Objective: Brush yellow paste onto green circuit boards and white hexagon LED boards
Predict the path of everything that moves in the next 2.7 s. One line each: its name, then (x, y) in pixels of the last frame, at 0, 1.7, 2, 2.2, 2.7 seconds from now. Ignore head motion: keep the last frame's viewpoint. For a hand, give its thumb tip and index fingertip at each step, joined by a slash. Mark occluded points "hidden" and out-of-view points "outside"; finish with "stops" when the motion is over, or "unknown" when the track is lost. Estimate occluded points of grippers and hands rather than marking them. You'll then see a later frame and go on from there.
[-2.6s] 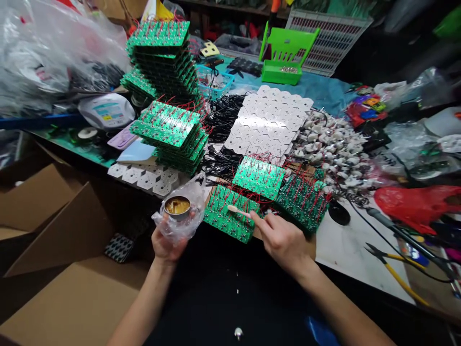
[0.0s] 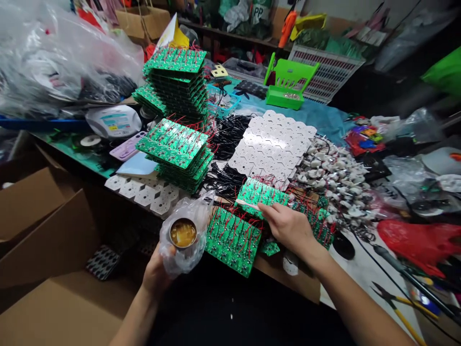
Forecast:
pink toothbrush: (256, 208) (288, 190) (281, 225) (289, 205) (292, 229)
left hand: (170, 245)/(178, 226) (169, 238)/(177, 224) stops
right hand: (265, 212)/(260, 205) (296, 195)/(288, 189) (297, 229)/(285, 220) (303, 212)/(291, 204) (312, 235)/(298, 225)

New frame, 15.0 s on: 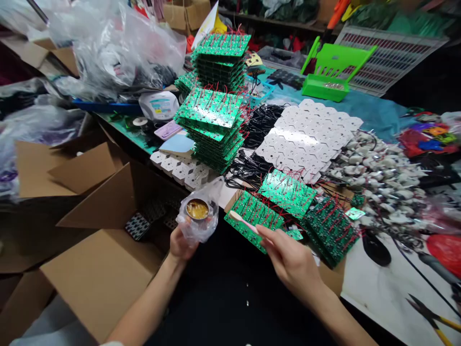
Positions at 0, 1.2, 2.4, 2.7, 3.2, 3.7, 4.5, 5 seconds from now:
tin of yellow paste in plastic bag: (197, 211) (201, 205) (210, 205) (211, 205) (212, 204) (220, 212) (219, 197) (213, 196)
pink toothbrush: (252, 228) (265, 210) (280, 226) (286, 232) (296, 223) (244, 223) (277, 192) (299, 172)
left hand: (189, 219)/(200, 213) (189, 207)/(202, 202) (203, 207)/(211, 201) (204, 206)/(212, 200) (205, 206)/(212, 199) (217, 220)/(214, 200) (215, 202)/(211, 191) (207, 199)/(207, 193)
right hand: (264, 243)/(255, 229) (278, 223)/(266, 212) (295, 239)/(284, 228) (304, 248)/(292, 233) (311, 238)/(300, 225) (263, 239)/(252, 224) (292, 198)/(281, 193) (307, 177)/(297, 171)

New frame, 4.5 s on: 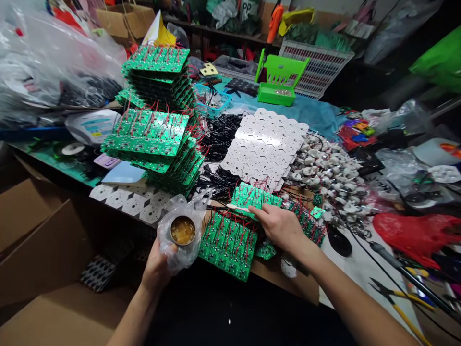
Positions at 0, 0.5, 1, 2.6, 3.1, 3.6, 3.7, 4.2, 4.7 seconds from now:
tin of yellow paste in plastic bag: (182, 232) (178, 229) (178, 229) (180, 229) (200, 232) (223, 236) (229, 237) (247, 234) (258, 223)
pink toothbrush: (246, 210) (264, 185) (257, 210) (278, 217) (288, 229) (296, 208) (283, 243) (308, 246) (299, 233)
right hand: (261, 214)/(251, 209) (271, 189)/(262, 183) (273, 211)/(262, 206) (295, 222)/(282, 215) (308, 233)/(293, 225) (312, 226)/(301, 209) (309, 257)/(295, 235) (329, 268)/(315, 247) (316, 245)/(305, 231)

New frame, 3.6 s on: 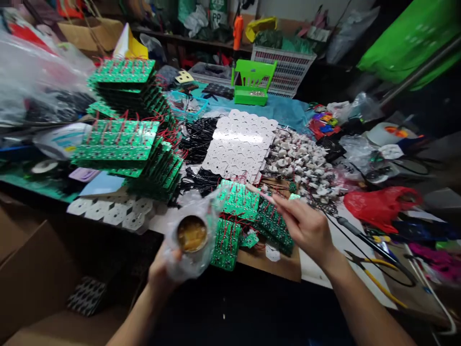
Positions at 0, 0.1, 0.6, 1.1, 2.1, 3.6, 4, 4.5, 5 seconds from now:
tin of yellow paste in plastic bag: (204, 232) (208, 232) (225, 226) (234, 214) (239, 202) (255, 204) (256, 204) (256, 203) (261, 206)
pink toothbrush: (265, 196) (253, 227) (279, 228) (276, 220) (278, 231) (299, 222) (304, 223) (304, 247) (304, 221)
green circuit board with red wires: (274, 223) (274, 223) (274, 223) (274, 223) (274, 223) (274, 223) (274, 223) (274, 223) (277, 213)
right hand: (279, 210)/(270, 196) (276, 236)/(262, 218) (298, 244)/(285, 228) (290, 227)/(280, 217) (294, 238)/(285, 226) (313, 235)/(306, 224) (316, 237)/(308, 226) (318, 263)/(309, 248) (300, 232)/(296, 235)

